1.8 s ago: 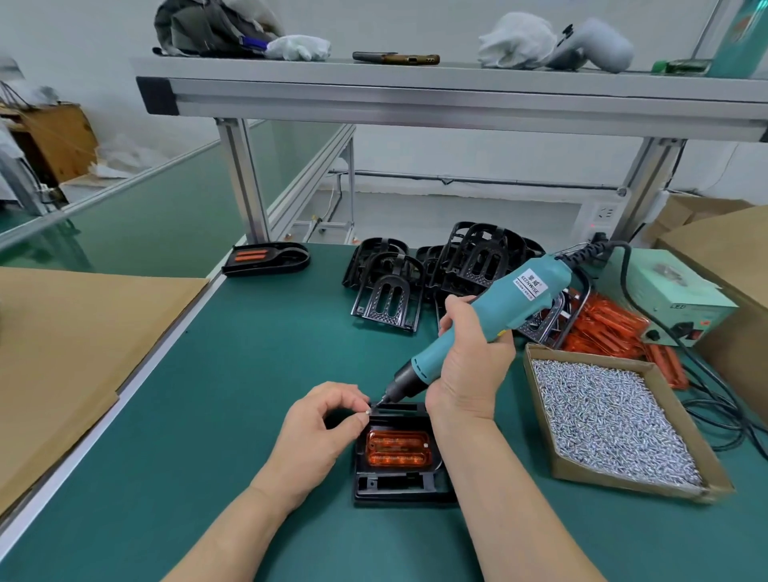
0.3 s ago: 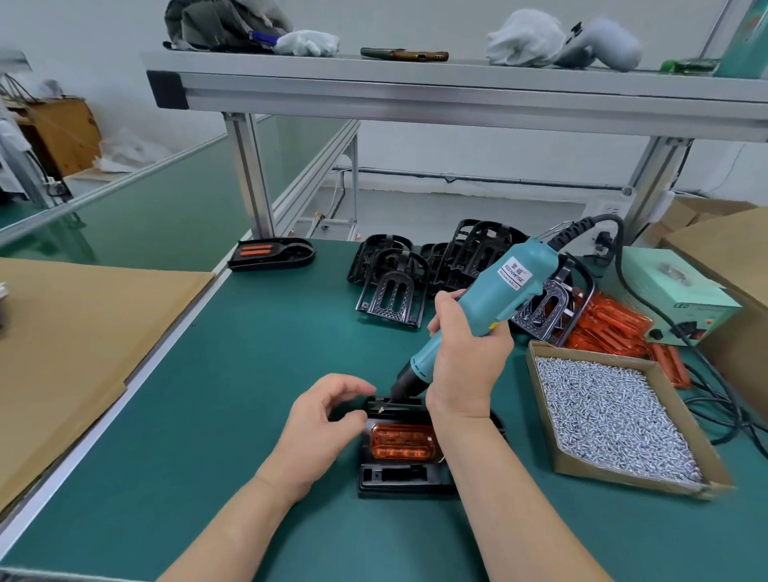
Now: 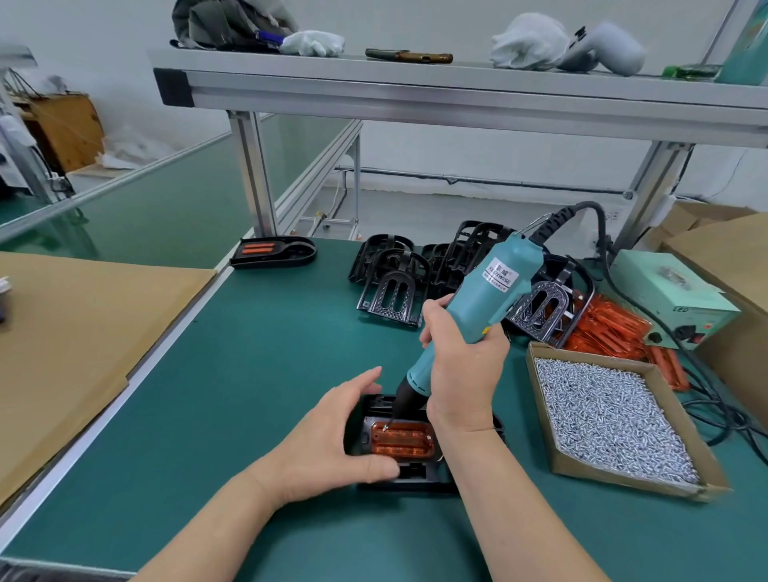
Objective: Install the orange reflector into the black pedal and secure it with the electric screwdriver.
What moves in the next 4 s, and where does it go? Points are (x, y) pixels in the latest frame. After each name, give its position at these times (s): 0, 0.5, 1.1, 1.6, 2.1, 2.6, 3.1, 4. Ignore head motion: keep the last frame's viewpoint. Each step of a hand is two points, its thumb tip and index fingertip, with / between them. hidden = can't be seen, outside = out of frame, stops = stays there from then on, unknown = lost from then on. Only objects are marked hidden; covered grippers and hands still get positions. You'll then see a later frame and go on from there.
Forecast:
teal electric screwdriver: (472, 312) (448, 320) (436, 316) (425, 315) (492, 314) (611, 359) (609, 371) (609, 386)
left hand: (399, 469)/(383, 369) (402, 496)/(369, 355) (400, 489)/(366, 353) (402, 487)/(378, 353) (400, 490)/(373, 357) (400, 491)/(374, 356) (399, 491)/(376, 358) (398, 485)/(390, 371)
right hand: (428, 303)/(438, 309) (408, 308)/(416, 320) (395, 312)/(403, 322) (386, 309)/(399, 326) (453, 282)/(461, 297) (629, 335)/(616, 339) (616, 355)/(621, 362) (501, 373)/(487, 353)

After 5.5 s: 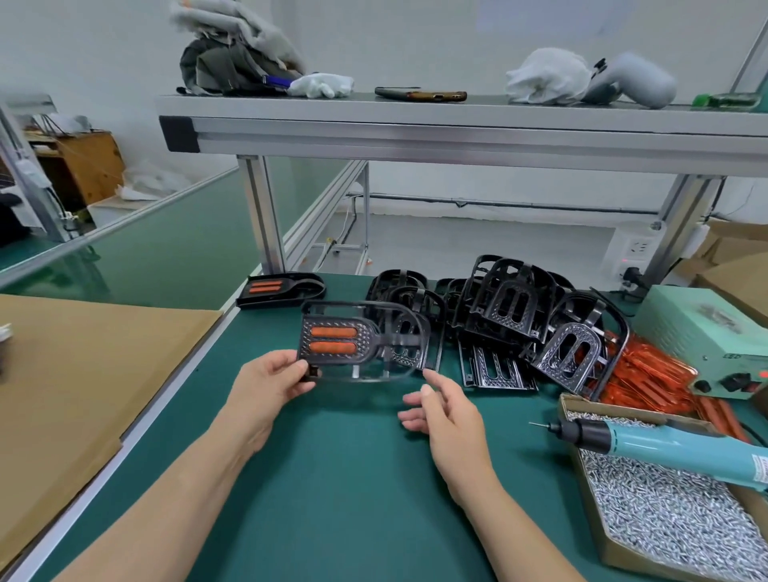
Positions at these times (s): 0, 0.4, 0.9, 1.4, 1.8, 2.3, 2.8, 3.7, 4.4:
black pedal with fitted orange reflector: (364, 341) (303, 305) (277, 294) stops
black pedal frame: (414, 329) (414, 329) (414, 329) (414, 329) (414, 329) (414, 329) (414, 329) (408, 321) (394, 335)
left hand: (302, 367)/(313, 362) (257, 324)/(261, 323) (227, 309)/(231, 305) (243, 316)/(222, 311) (280, 326)/(273, 311) (291, 327)/(260, 305) (312, 358)/(290, 328) (348, 405)/(344, 390) (346, 403)/(343, 387)
right hand: (426, 390)/(421, 370) (427, 412)/(411, 386) (422, 407)/(408, 389) (420, 408)/(408, 389) (420, 409)/(406, 390) (422, 413)/(407, 391) (423, 410)/(408, 389) (397, 364)/(390, 325) (420, 366)/(406, 332)

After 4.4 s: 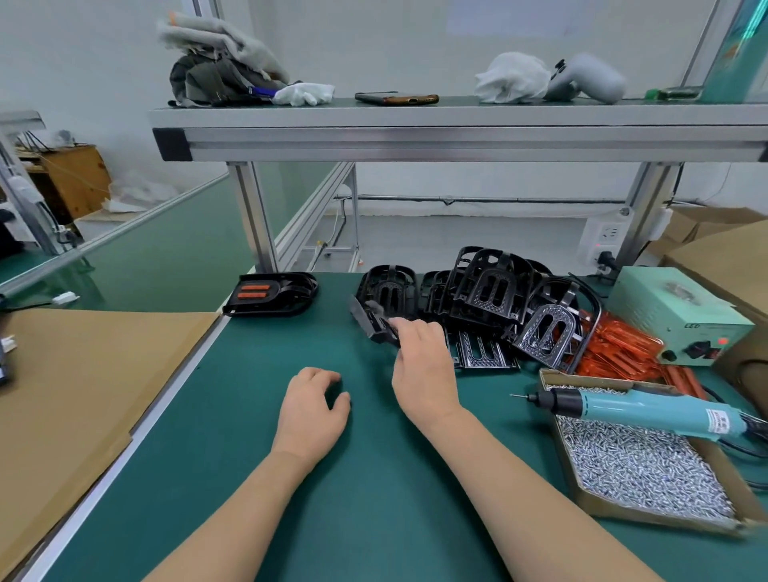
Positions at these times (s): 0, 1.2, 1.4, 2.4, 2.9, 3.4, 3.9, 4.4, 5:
black pedal frame: (384, 324) (397, 381) (390, 389) (411, 407) (424, 413) (439, 449) (445, 453) (451, 463) (455, 467)
orange reflector: hidden hidden hidden hidden hidden hidden hidden (626, 353) (515, 352)
left hand: (343, 390)/(339, 377) (389, 405)/(382, 427) (365, 411)/(383, 410) (374, 408)/(365, 378) (416, 466)/(368, 378) (416, 497)/(394, 394) (422, 487)/(399, 389) (420, 499)/(401, 385) (412, 468)/(395, 385)
right hand: (410, 351)/(395, 320) (413, 407)/(412, 382) (406, 407)/(401, 390) (450, 388)/(456, 404) (450, 399)/(466, 404) (555, 325)/(553, 318) (595, 348)/(601, 344) (608, 348)/(623, 341) (527, 380)/(530, 343)

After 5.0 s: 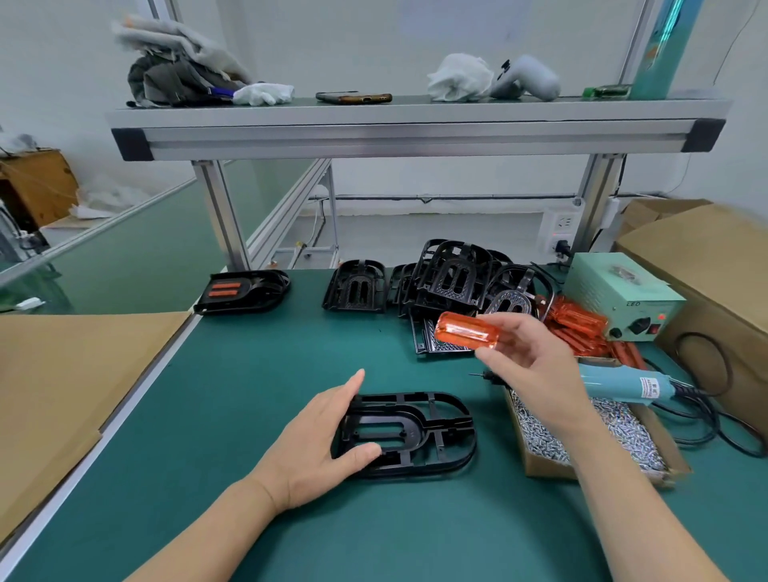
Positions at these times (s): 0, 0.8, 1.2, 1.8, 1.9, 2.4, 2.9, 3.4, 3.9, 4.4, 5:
black pedal frame: (407, 434) (394, 444) stops
orange reflector: (467, 331) (376, 400) (369, 406) (358, 408) (356, 407) (354, 405) (344, 403) (331, 397) (359, 396) (355, 425) (365, 434)
left hand: (374, 444)/(359, 368) (359, 423)/(350, 374) (359, 421)/(355, 383) (359, 424)/(355, 384) (359, 423)/(355, 384) (353, 417)/(350, 391) (343, 407)/(339, 390) (334, 404)/(330, 367) (333, 409)/(338, 405) (335, 412)/(347, 406) (350, 425)/(359, 421)
right hand: (479, 356)/(480, 322) (404, 414)/(398, 376) (401, 421)/(396, 384) (395, 426)/(390, 390) (394, 426)/(389, 390) (386, 432)/(395, 401) (362, 437)/(388, 408) (334, 420)/(372, 408) (395, 411)/(397, 384) (382, 435)/(385, 407) (386, 428)/(387, 406)

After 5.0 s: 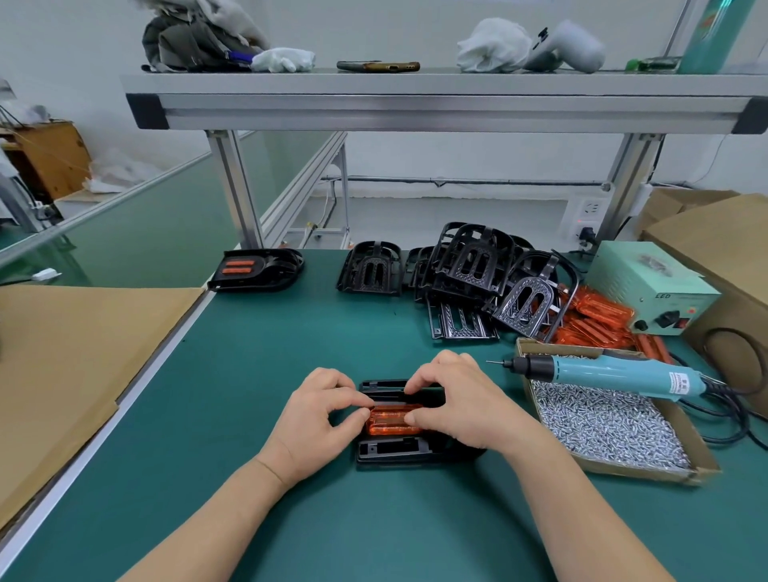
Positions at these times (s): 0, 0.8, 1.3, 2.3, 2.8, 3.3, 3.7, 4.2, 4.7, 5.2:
teal electric screwdriver: (606, 374) (606, 374) (606, 374) (606, 374) (608, 371) (568, 337) (566, 325) (561, 327) (553, 335) (555, 321)
black pedal frame: (421, 425) (426, 425) (435, 440) stops
orange reflector: (394, 420) (413, 441) stops
small silver screw: hidden hidden hidden (424, 378) (416, 393) (436, 408) (433, 416) (435, 416) (430, 420) (430, 413)
left hand: (365, 408)/(374, 404) (393, 442)/(395, 382) (395, 434)/(395, 381) (426, 384)/(427, 383) (417, 396)/(420, 395) (431, 412)/(435, 415) (429, 422)/(427, 421) (430, 424)/(427, 424) (427, 425)/(420, 432) (432, 430)/(415, 405)
right hand: (402, 413)/(403, 391) (556, 401)/(556, 409) (563, 392)/(563, 405) (572, 383)/(559, 386) (604, 336)/(588, 347) (541, 301)/(539, 301) (530, 285)/(531, 291) (525, 291)/(532, 301) (518, 299)/(533, 314) (518, 287)/(527, 306)

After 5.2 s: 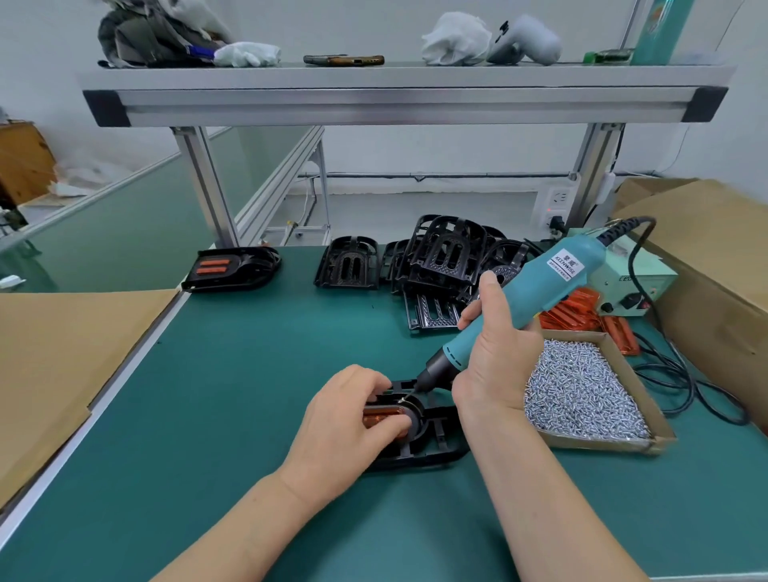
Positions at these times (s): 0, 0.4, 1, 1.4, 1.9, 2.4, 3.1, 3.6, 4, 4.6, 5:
teal electric screwdriver: (518, 305) (492, 305) (480, 309) (469, 307) (468, 310) (513, 285) (553, 332) (546, 327) stops
small silver screw: hidden hidden hidden hidden hidden hidden hidden hidden hidden (515, 346) (410, 361)
left hand: (407, 416)/(391, 394) (390, 462)/(393, 410) (390, 462)/(393, 419) (390, 459)/(393, 421) (392, 459)/(394, 420) (388, 462)/(391, 422) (390, 461)/(391, 420) (390, 461)/(391, 418) (389, 461)/(391, 417) (388, 457)/(390, 414) (391, 402)/(396, 388)
right hand: (484, 274)/(494, 292) (451, 287)/(466, 299) (441, 288)/(454, 304) (427, 293)/(440, 309) (428, 293)/(440, 313) (495, 253)/(493, 270) (543, 314)/(552, 318) (537, 364)/(550, 346) (533, 375)/(534, 387) (516, 352)/(511, 351) (410, 364)/(413, 359)

